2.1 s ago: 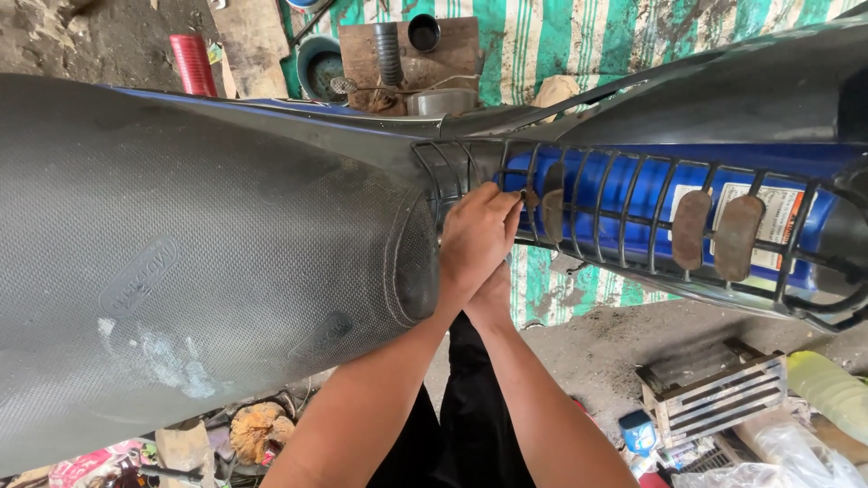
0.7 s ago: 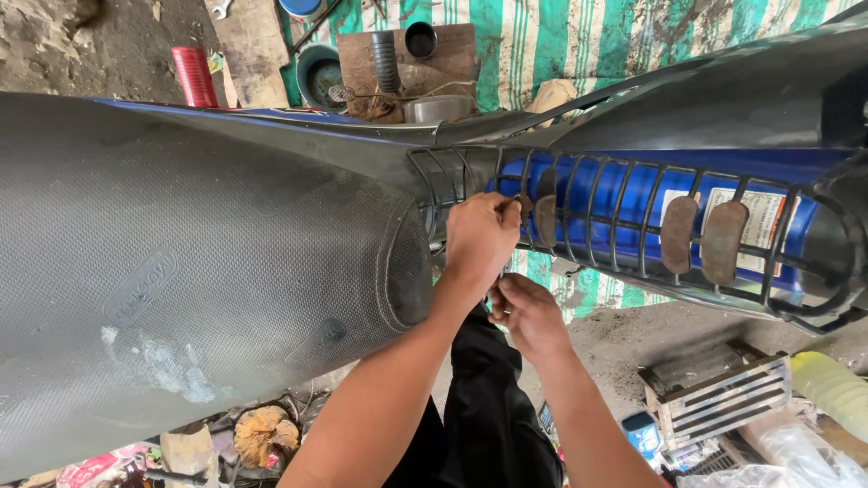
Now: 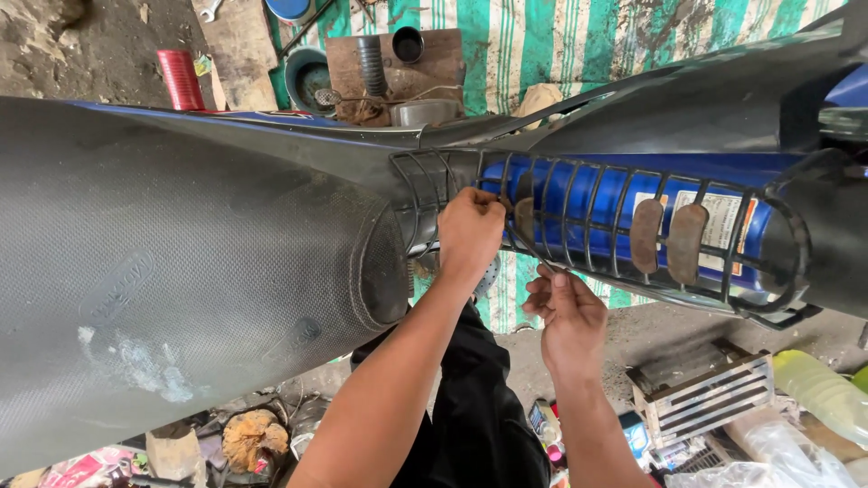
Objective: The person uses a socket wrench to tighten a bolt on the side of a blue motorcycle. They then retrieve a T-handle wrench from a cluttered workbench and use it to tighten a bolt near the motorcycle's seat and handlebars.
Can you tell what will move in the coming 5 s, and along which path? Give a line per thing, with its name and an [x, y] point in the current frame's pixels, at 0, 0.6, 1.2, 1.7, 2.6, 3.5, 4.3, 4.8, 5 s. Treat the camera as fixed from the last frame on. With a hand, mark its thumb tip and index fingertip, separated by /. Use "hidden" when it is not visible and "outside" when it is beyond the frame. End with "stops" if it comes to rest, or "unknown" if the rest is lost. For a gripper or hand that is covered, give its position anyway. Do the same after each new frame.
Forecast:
thin metal L-shaped wrench: [532, 248] [535, 256] [492, 256] [455, 227] [460, 215] [469, 220] stops
left hand: [492, 203]/[493, 202] [497, 206]/[499, 203] [457, 237]/[446, 214] [450, 237]/[445, 214] [451, 220]/[446, 205] [450, 219]/[459, 198] [464, 244]/[448, 240] [451, 241]/[454, 217] [468, 235]/[455, 219]
right hand: [559, 274]/[541, 268] [556, 276]/[542, 270] [524, 269]/[512, 266] [482, 212]/[468, 213] [491, 204]/[477, 200] [496, 207]/[484, 204] [496, 202]/[484, 207] [484, 210]/[473, 207] [488, 208]/[475, 213]

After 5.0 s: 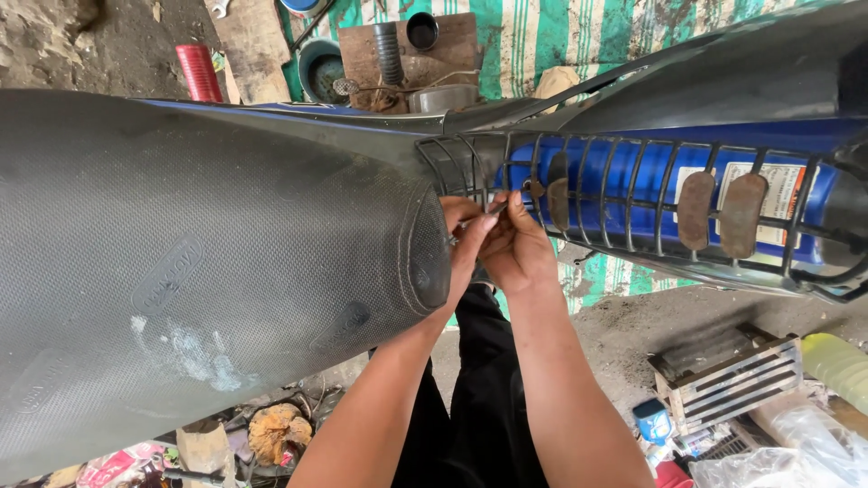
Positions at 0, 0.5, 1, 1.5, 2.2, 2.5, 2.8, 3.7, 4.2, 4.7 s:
left hand: [503, 220]/[488, 204] [490, 205]/[471, 233] [482, 216]/[457, 181] [499, 222]/[476, 240] [499, 222]/[478, 190] [483, 216]/[488, 209] [482, 211]/[496, 208] [491, 216]/[487, 207] [486, 223]/[475, 202] [482, 212]/[482, 231]
right hand: [516, 194]/[503, 199] [514, 196]/[498, 194] [510, 192]/[496, 205] [506, 203]/[493, 206] [509, 201]/[497, 205] [505, 195]/[490, 212] [511, 199]/[492, 203] [509, 206]/[496, 202] [509, 195]/[496, 210] [506, 200]/[494, 200]

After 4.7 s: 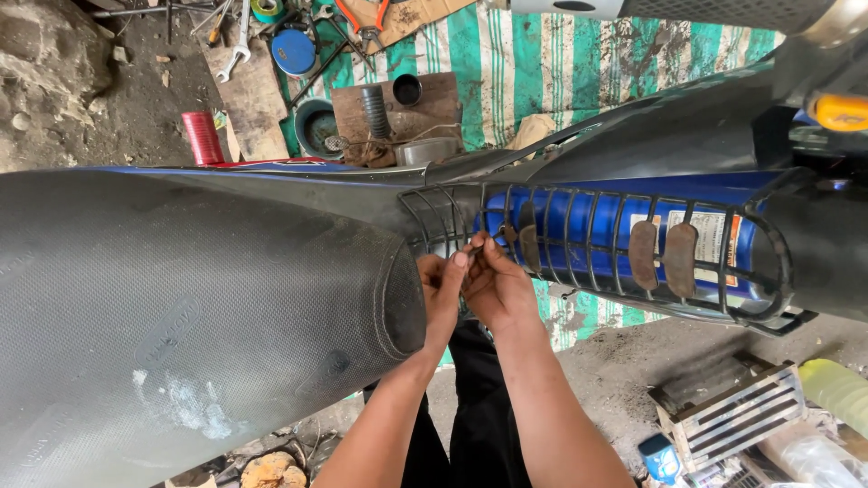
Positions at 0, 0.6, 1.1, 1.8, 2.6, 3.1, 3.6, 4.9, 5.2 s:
thin metal L-shaped wrench: [475, 248] [472, 246] [472, 258] [477, 256] [469, 254] [474, 252] [471, 253] [471, 256] [465, 269]
left hand: [463, 253]/[464, 270] [452, 250]/[460, 236] [468, 270]/[459, 255] [464, 263]/[455, 256] [458, 260]/[436, 232] [459, 256]/[453, 286] [454, 257]/[450, 233] [465, 260]/[461, 249] [459, 244]/[470, 236]

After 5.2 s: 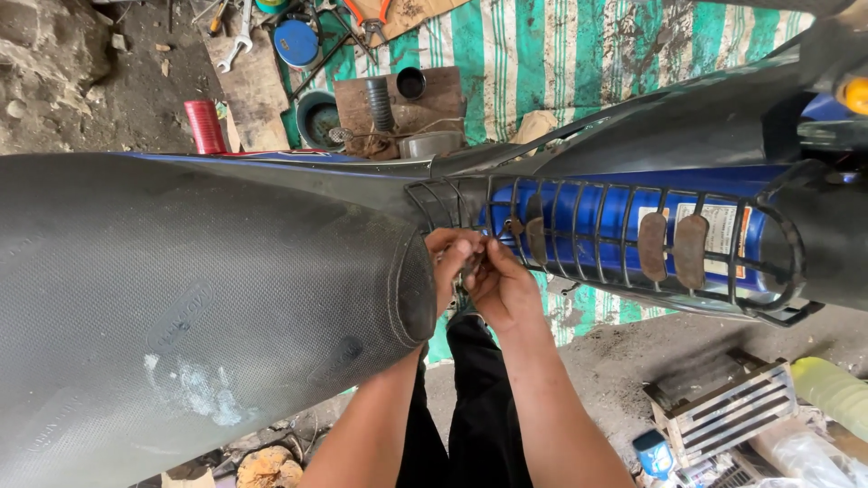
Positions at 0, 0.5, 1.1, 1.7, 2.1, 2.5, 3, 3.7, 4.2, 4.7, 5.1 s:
thin metal L-shaped wrench: [471, 264] [475, 267] [454, 312] outside outside outside outside outside outside outside outside
left hand: [465, 238]/[476, 231] [489, 227]/[507, 215] [485, 260]/[493, 239] outside/[590, 460] outside outside outside outside outside outside outside
right hand: [492, 241]/[482, 242] [494, 244]/[486, 248] [464, 282]/[458, 287] outside outside outside outside outside outside outside outside

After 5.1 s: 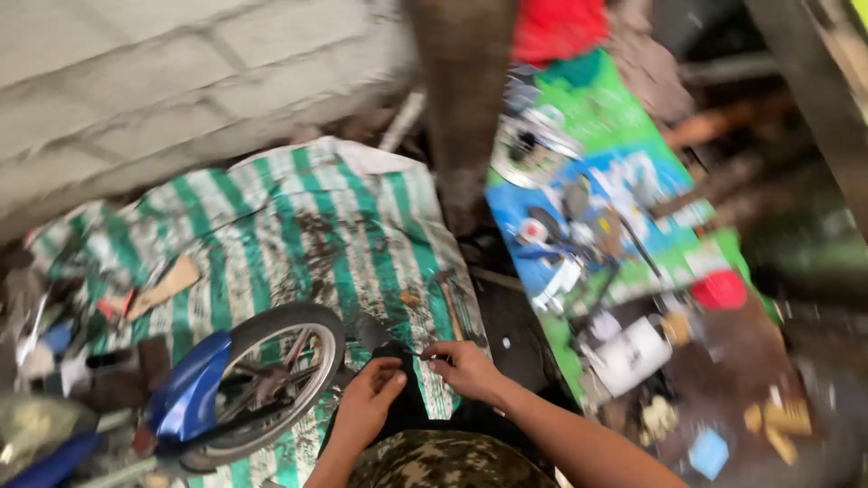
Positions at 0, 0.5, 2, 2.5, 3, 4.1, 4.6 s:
thin metal L-shaped wrench: [415, 354] hidden hidden hidden outside outside outside
left hand: [407, 374]/[403, 363] [250, 337]/[256, 326] [70, 304]/[79, 297] unknown
right hand: [432, 362]/[423, 356] [320, 290]/[326, 282] unknown

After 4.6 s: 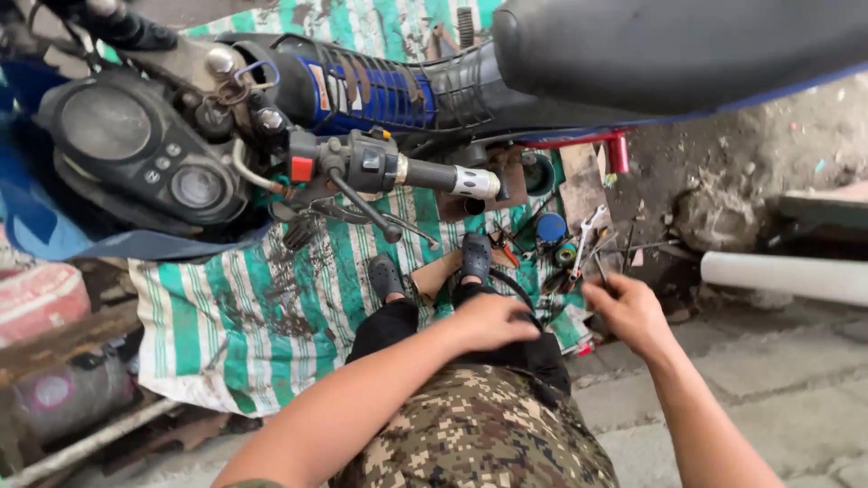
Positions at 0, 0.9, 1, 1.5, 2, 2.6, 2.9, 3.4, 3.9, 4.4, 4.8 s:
thin metal L-shaped wrench: [602, 275] [466, 283] [449, 284] [361, 289] [383, 270] [349, 155] [352, 140] [344, 141] [333, 137] [331, 143] [329, 147]
motorcycle handlebar with black and silver grip: [414, 172] [371, 235] [337, 259] [127, 259] [59, 249] [49, 239] stops
left hand: [540, 328]/[530, 314] [419, 303]/[366, 257] [391, 310]/[338, 272] [154, 314]/[110, 278] [39, 392]/[6, 380] [317, 152]/[323, 149] [318, 134]/[324, 133] [315, 135]/[319, 136] [308, 133]/[323, 140] [316, 139]/[330, 143] [314, 139]/[329, 141]
right hand: [584, 290]/[586, 294] [448, 275]/[435, 261] [421, 317]/[400, 300] [385, 306]/[374, 309] [394, 270]/[391, 267] [356, 152]/[359, 146] [360, 134]/[361, 135] [363, 130]/[364, 133] [356, 113]/[348, 120] [363, 88]/[368, 129] [346, 87]/[360, 129]

